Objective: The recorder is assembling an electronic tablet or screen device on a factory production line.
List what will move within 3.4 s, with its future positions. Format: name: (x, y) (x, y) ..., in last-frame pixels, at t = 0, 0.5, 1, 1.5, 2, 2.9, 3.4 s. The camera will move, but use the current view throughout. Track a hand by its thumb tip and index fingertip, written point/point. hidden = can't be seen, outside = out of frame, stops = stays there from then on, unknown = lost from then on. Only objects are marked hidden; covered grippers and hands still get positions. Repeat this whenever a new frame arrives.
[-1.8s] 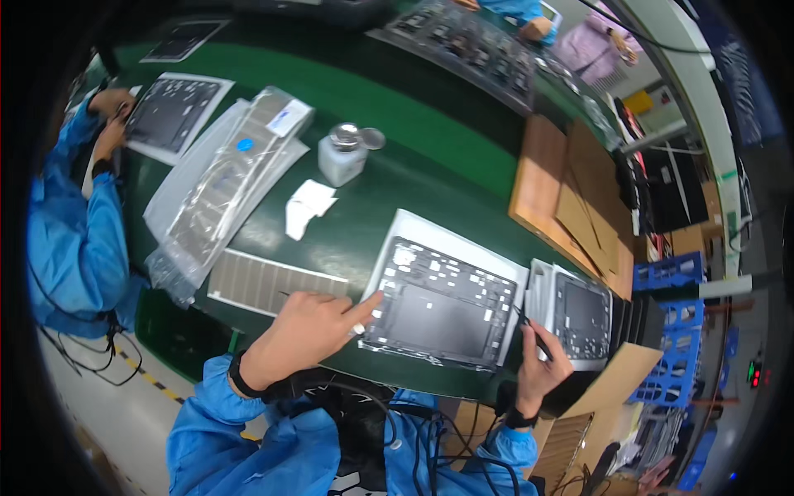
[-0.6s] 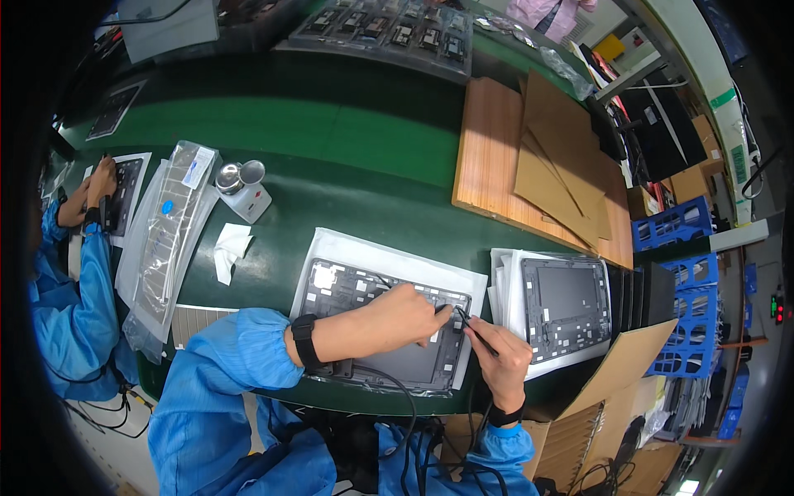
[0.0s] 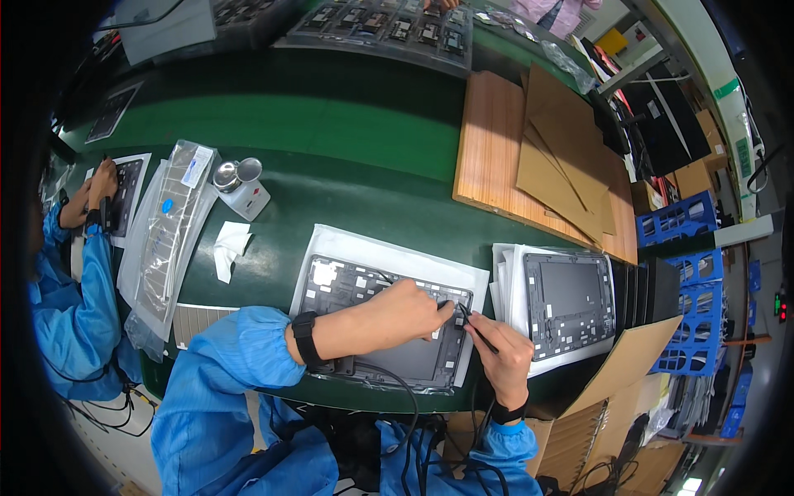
black tweezers: (478, 329) (479, 333) (469, 338) (456, 345) (492, 357) (487, 317) (489, 318)
thin black pick tool: (386, 278) (392, 271) (397, 257) (398, 247) (372, 258) (371, 290) (372, 290)
small white wiping cloth: hidden (447, 318) (450, 306) (440, 302) hidden hidden hidden
left hand: (429, 336)/(448, 300) (436, 315)/(461, 295) (439, 311)/(460, 302) (428, 299)/(459, 300) (416, 306)/(450, 286) (415, 334)/(451, 317) (416, 334)/(452, 318)
right hand: (470, 329)/(475, 317) (469, 329)/(473, 318) (466, 341)/(464, 327) (456, 359)/(457, 344) (479, 346)/(488, 337) (479, 313)/(485, 310) (479, 312)/(487, 311)

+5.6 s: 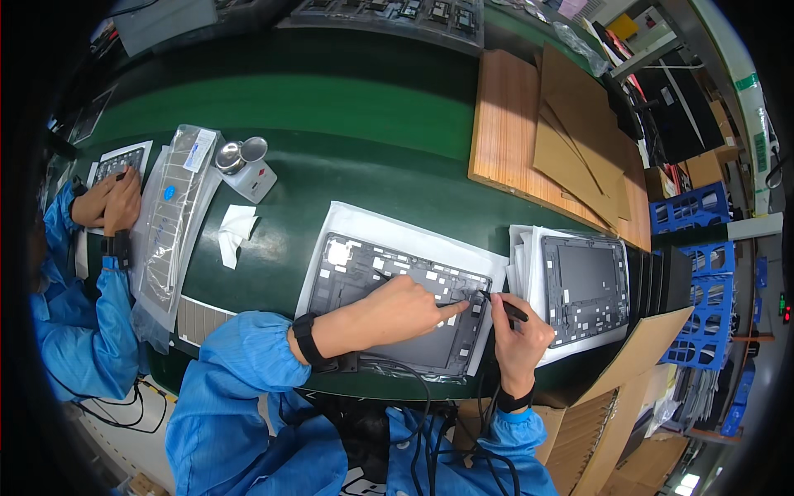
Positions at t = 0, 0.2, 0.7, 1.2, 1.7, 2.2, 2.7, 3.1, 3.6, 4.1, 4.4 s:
gray tablet housing with white liner: (399, 308) (399, 308) (399, 308) (399, 308) (399, 308) (397, 308) (398, 283) (400, 148) (351, 43) (343, 75) (299, 66)
black tweezers: (505, 305) (506, 304) (505, 306) (501, 308) (537, 374) (490, 341) (501, 304) (502, 161) (447, 55) hidden hidden
thin black pick tool: (383, 275) (388, 274) (402, 253) (402, 249) (401, 250) (314, 295) (239, 335) hidden hidden hidden hidden
small white wiping cloth: hidden hidden hidden hidden hidden (308, 313) hidden hidden hidden (283, 333) (284, 330)
left hand: (430, 318)/(464, 303) (432, 318)/(464, 301) (444, 296)/(474, 275) (445, 295)/(478, 281) (442, 294)/(475, 281) (328, 321)/(318, 272) (301, 333)/(296, 296) (273, 358)/(276, 323) (292, 345)/(287, 309) (292, 335)/(287, 302) (299, 324)/(296, 294)
right hand: (496, 299)/(503, 297) (496, 299)/(503, 297) (492, 299)/(501, 296) (488, 304)/(500, 298) (520, 355)/(529, 354) (475, 341)/(499, 327) (477, 300)/(490, 292) (478, 166)/(482, 163) (422, 63)/(428, 55) (403, 85)/(413, 80) (374, 123)/(380, 120)

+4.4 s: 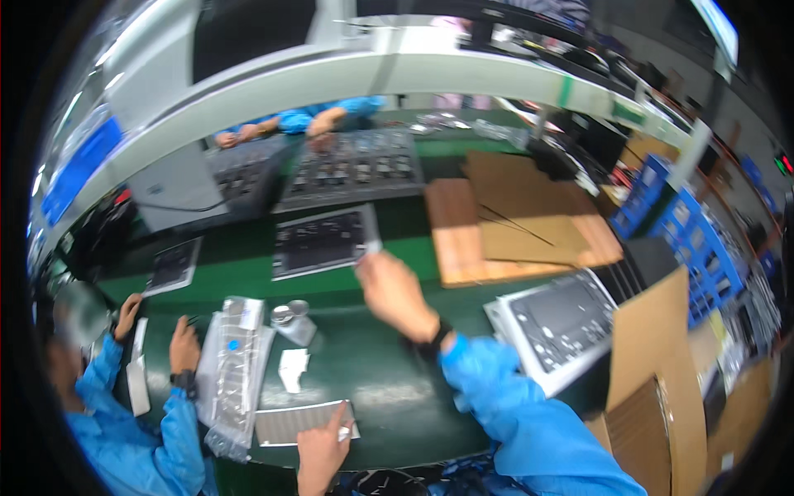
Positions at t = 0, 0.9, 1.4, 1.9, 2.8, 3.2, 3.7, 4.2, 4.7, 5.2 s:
gray tablet housing with white liner: (563, 320) (553, 324) (505, 330) (416, 393) (394, 396) stops
black tweezers: hidden (553, 382) (568, 392) (479, 333) (489, 375) (494, 397) (440, 383) (408, 368) (392, 401) (403, 373)
small white wiping cloth: (344, 433) (487, 302) (411, 365) (386, 454) (404, 446) (485, 393) (424, 384) (392, 375) (381, 397) (401, 367)
left hand: (354, 426)/(347, 405) (499, 308)/(488, 311) (400, 333)/(433, 352) (393, 439)/(401, 450) (351, 445)/(383, 403) (390, 447)/(359, 410) (385, 452)/(362, 417) (393, 413)/(383, 382) (375, 399)/(376, 394) (392, 406)/(384, 386)
right hand: (364, 276)/(368, 272) (539, 371)/(526, 387) (545, 396)/(532, 385) (461, 349)/(469, 332) (406, 446)/(403, 435) (486, 394)/(494, 391) (436, 385)/(424, 374) (394, 373)/(405, 366) (374, 410)/(383, 399) (407, 370)/(404, 363)

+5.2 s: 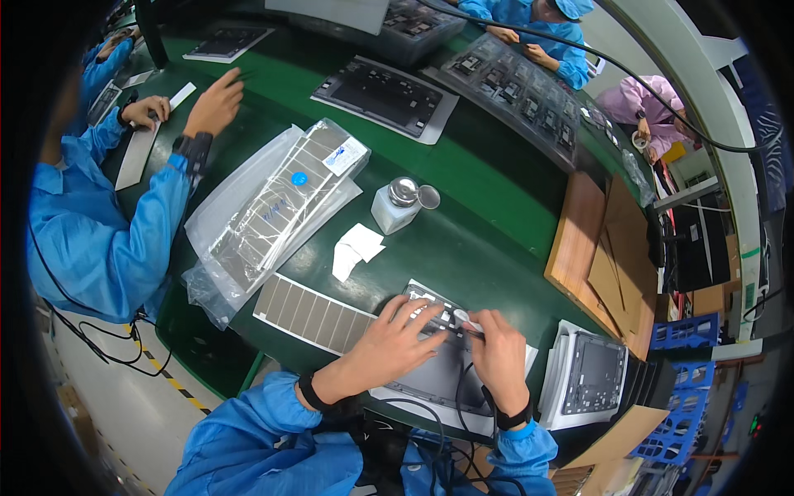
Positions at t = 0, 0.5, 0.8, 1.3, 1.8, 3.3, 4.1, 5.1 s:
black tweezers: (466, 330) (451, 330) (448, 332) (454, 331) (412, 441) (431, 360) (420, 355) (554, 391)
small white wiping cloth: (469, 322) (457, 323) (455, 323) (462, 322) (386, 399) hidden hidden hidden
left hand: (433, 354)/(443, 331) (430, 354)/(444, 338) (426, 353)/(442, 337) (432, 354)/(446, 338) (368, 433)/(390, 393) (381, 357)/(390, 324) (390, 357)/(395, 325) (397, 366)/(405, 336)
right hand: (471, 330)/(476, 322) (461, 328)/(463, 322) (460, 328)/(461, 323) (467, 330)/(467, 324) (392, 412)/(398, 405) (414, 362)/(421, 346) (404, 353)/(411, 344) (541, 382)/(546, 380)

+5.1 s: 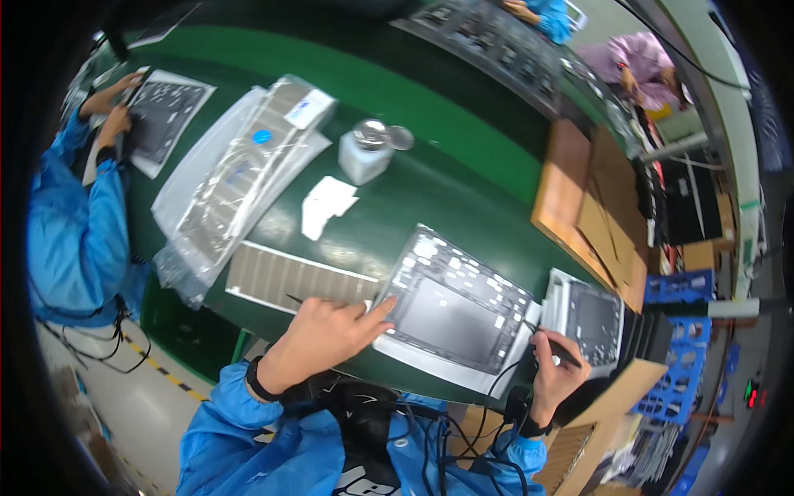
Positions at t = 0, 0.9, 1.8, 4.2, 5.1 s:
gray tablet housing with white liner: (454, 303) (454, 303) (454, 303) hidden (486, 188)
black tweezers: (553, 346) (540, 324) (538, 323) hidden (553, 214)
thin black pick tool: (295, 299) (458, 270) (461, 269) hidden hidden
left hand: (384, 328)/(389, 294) (479, 321)/(505, 301) (485, 325)/(500, 306) (450, 356)/(455, 344) (373, 347)/(384, 310)
right hand: (539, 337)/(544, 334) (526, 317)/(534, 315) (525, 319)/(532, 315) (502, 325)/(510, 317) (535, 211)/(527, 211)

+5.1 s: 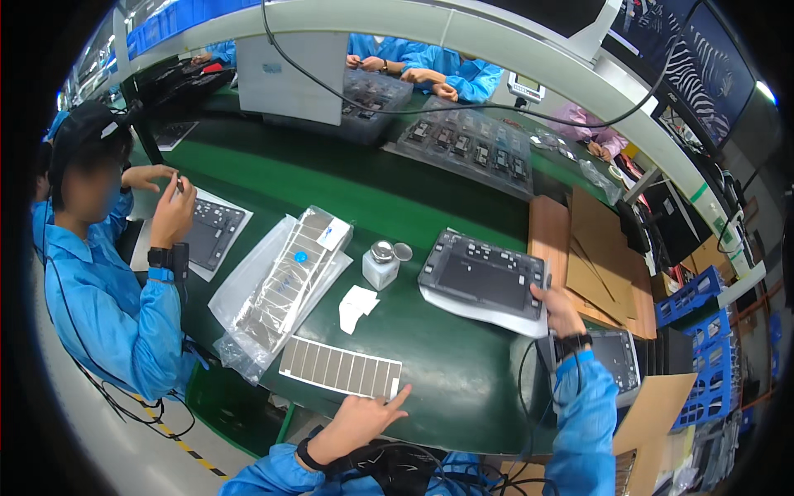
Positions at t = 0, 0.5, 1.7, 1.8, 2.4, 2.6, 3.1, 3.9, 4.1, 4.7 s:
gray tablet housing with white liner: (485, 275) (453, 213) (435, 207) stops
gray tablet housing with white liner: (613, 362) (613, 362) (619, 376) (619, 376) (578, 383) (551, 374) (523, 372) (566, 395) (607, 408) (660, 433)
black tweezers: (547, 281) hidden (585, 430) (587, 427) (585, 441) (573, 438) (536, 429) (602, 474) (641, 494) outside
small white wiping cloth: hidden hidden hidden hidden (476, 371) hidden hidden hidden (454, 394) hidden
left hand: (406, 418)/(411, 386) (406, 423)/(412, 394) (553, 407)/(570, 405) (554, 410)/(571, 408) (491, 346)/(497, 355) (487, 377)/(489, 363) (458, 391)/(454, 359) (474, 399)/(478, 376) (470, 378)/(477, 375) (493, 359)/(516, 368)
right hand: (531, 284)/(526, 286) (489, 222)/(498, 225) (581, 411)/(570, 422) (582, 411)/(572, 419) (571, 432)/(569, 428) (563, 431)/(564, 420) (513, 424)/(516, 412) (579, 465)/(577, 446) (613, 487)/(619, 464) outside/(655, 490)

